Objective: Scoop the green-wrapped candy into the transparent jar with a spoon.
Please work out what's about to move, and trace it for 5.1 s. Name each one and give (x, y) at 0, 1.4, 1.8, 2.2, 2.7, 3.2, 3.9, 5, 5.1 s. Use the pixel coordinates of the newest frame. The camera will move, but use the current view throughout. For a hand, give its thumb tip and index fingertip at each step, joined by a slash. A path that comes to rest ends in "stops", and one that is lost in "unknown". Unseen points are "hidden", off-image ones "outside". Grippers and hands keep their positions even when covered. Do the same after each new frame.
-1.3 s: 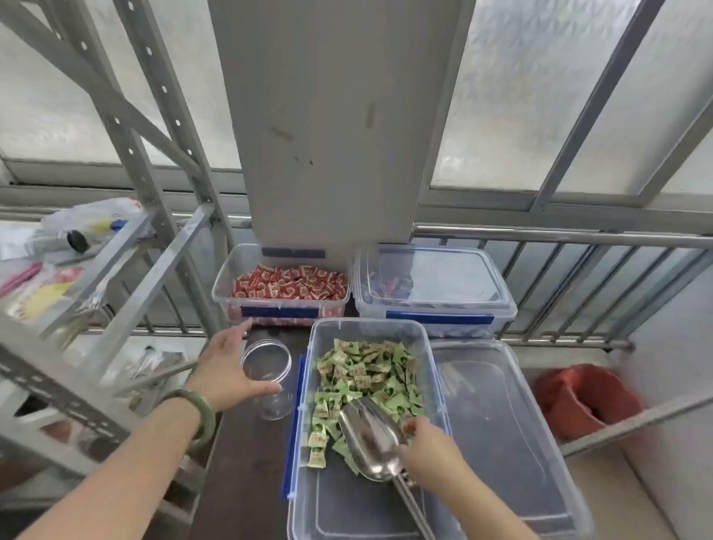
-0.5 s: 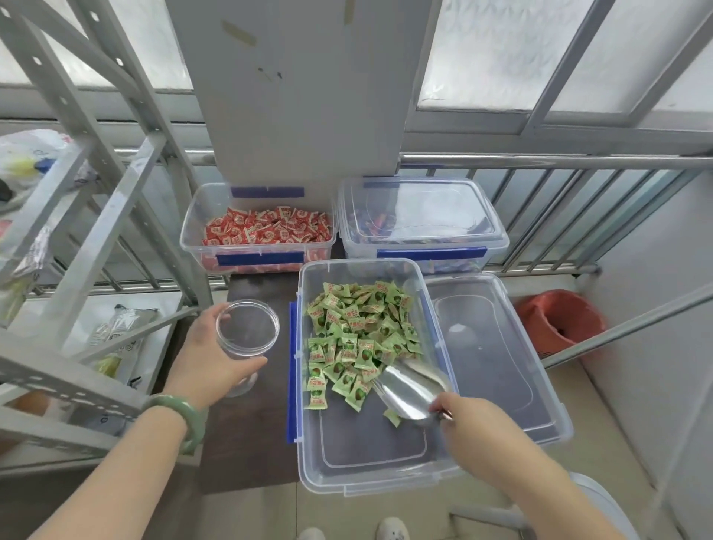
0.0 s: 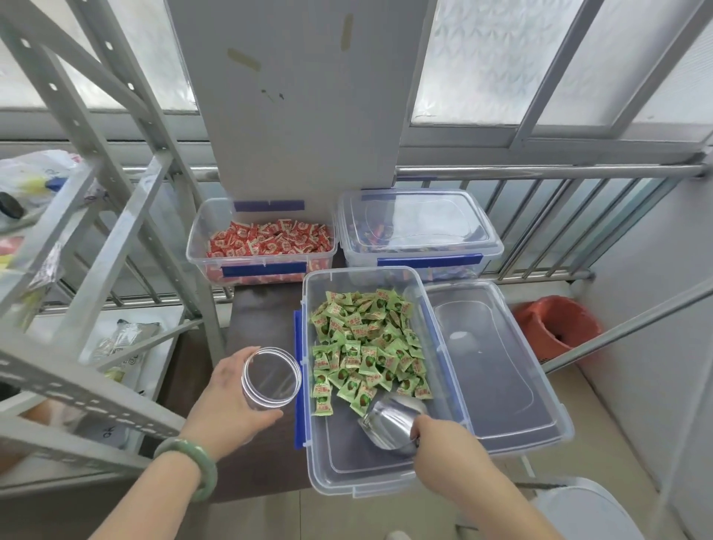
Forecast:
transparent plastic jar: (269, 387) (283, 350) (290, 340) (291, 342) (287, 337) (285, 342) (287, 340) (289, 331) (290, 331)
metal scoop: (393, 423) (369, 342) (360, 311) (334, 317) (341, 303) (408, 373) (361, 355) (376, 305) (372, 299)
left hand: (283, 408)/(261, 346) (306, 365)/(265, 312) (317, 355)/(278, 300) (316, 357)/(282, 300) (312, 357)/(283, 301) (305, 362)/(278, 305) (308, 359)/(284, 303) (312, 352)/(284, 294) (315, 351)/(286, 292)
right hand: (434, 448)/(416, 436) (391, 377)/(385, 372) (394, 337)/(391, 341) (384, 304)/(354, 287) (391, 292)/(366, 272) (456, 383)/(433, 386) (387, 375)/(369, 376) (402, 307)/(395, 310) (399, 294)/(391, 299)

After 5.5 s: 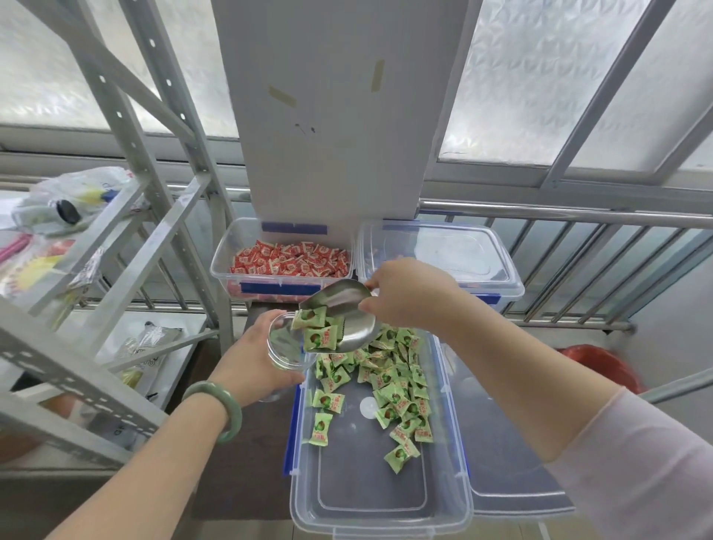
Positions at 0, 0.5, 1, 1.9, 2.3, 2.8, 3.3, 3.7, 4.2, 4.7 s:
metal scoop: (340, 317) (330, 314) (401, 331) (377, 358) (373, 366) (377, 349) (361, 314) (328, 324) (352, 315) (400, 377)
right hand: (362, 296)/(368, 290) (351, 295)/(355, 289) (435, 321)/(438, 325) (390, 361)/(403, 375) (393, 377)/(389, 384) (406, 366)/(406, 357) (406, 305)/(392, 305) (363, 294)/(369, 304) (397, 298)/(396, 307) (430, 370)/(429, 375)

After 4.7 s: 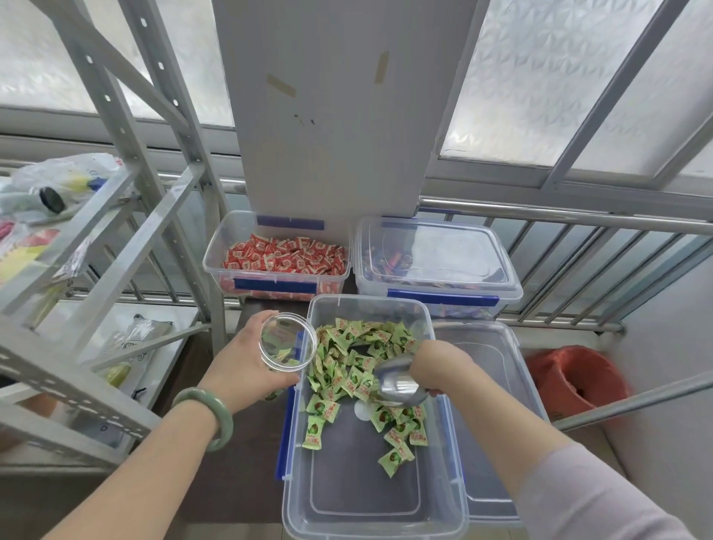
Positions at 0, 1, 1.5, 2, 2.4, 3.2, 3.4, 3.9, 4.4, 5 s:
transparent plastic jar: (284, 352) (284, 345) (281, 349) (288, 345) (283, 350) (281, 353) (282, 352) (284, 343) (285, 336) (283, 344)
metal scoop: (397, 381) (357, 375) (364, 373) (361, 322) (335, 313) (397, 357) (398, 373) (380, 366) (358, 366) (360, 359)
left hand: (304, 374)/(282, 309) (306, 367)/(285, 304) (301, 373)/(281, 308) (314, 366)/(291, 300) (310, 368)/(296, 307) (301, 377)/(278, 309) (302, 377)/(278, 308) (304, 363)/(281, 299) (306, 355)/(285, 296) (302, 366)/(278, 302)
right hand: (428, 375)/(427, 380) (380, 383)/(374, 390) (390, 400)/(372, 394) (402, 325)/(386, 330) (370, 287)/(364, 285) (425, 363)/(434, 356) (430, 377)/(428, 378) (416, 374)/(415, 378) (381, 376)/(375, 373) (375, 388)/(368, 365)

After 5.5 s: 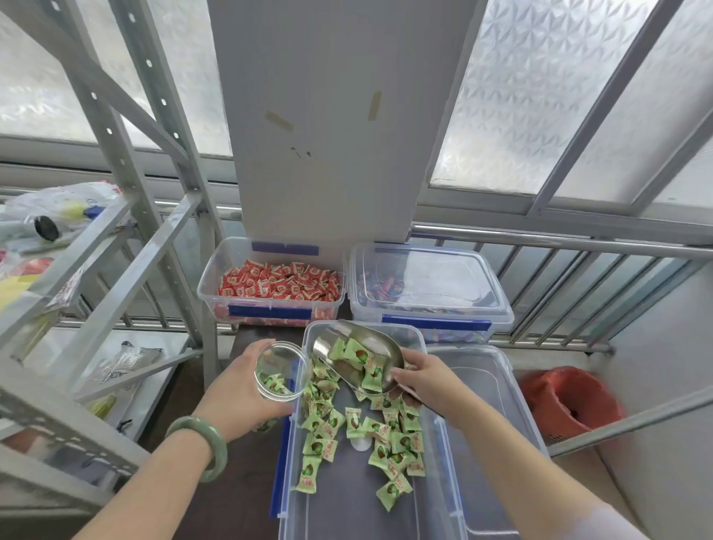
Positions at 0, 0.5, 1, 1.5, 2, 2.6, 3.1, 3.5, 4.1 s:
metal scoop: (362, 356) (324, 352) (331, 338) (390, 392) (372, 430) (347, 395) (358, 395) (367, 355) (313, 347)
left hand: (305, 401)/(279, 336) (300, 406)/(288, 346) (296, 408)/(280, 343) (297, 413)/(273, 344) (297, 410)/(275, 342) (299, 406)/(277, 340) (294, 405)/(274, 340) (296, 400)/(274, 333) (299, 399)/(285, 339)
right hand: (391, 373)/(378, 359) (358, 336)/(345, 330) (363, 320)/(349, 308) (426, 385)/(422, 393) (408, 434)/(406, 445) (365, 403)/(362, 406) (392, 414)/(375, 394) (397, 364)/(384, 343) (349, 317)/(337, 324)

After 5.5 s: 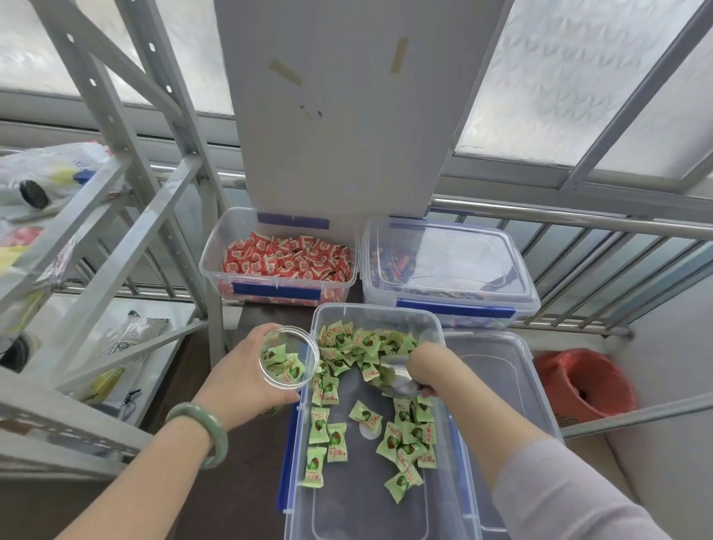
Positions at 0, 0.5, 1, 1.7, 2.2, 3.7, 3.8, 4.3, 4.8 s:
metal scoop: hidden (381, 365) (371, 375) (384, 362) (348, 335) (372, 388) (366, 380) (356, 362) (374, 374)

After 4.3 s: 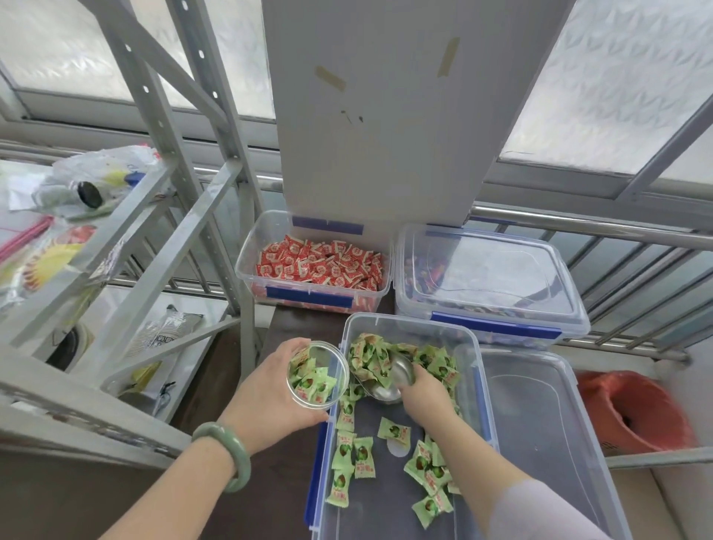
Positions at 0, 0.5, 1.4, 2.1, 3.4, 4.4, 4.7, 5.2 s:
transparent plastic jar: (314, 383) (315, 382) (320, 369) (322, 370) (312, 357) (295, 361) (291, 355) (295, 355)
metal scoop: (387, 375) (405, 390) (401, 351) (352, 342) (392, 315) (363, 316) (406, 345) (404, 400)
left hand: (336, 414)/(314, 335) (334, 414)/(314, 336) (340, 397)/(329, 320) (340, 387)/(329, 329) (331, 385)/(309, 312) (315, 385)/(288, 316) (311, 378)/(282, 318) (314, 373)/(278, 323)
right hand: (403, 382)/(416, 360) (437, 410)/(436, 375) (455, 361)/(419, 323) (383, 313)/(379, 314) (437, 294)/(411, 280) (407, 317)/(392, 282) (440, 365)/(441, 340) (410, 431)/(412, 423)

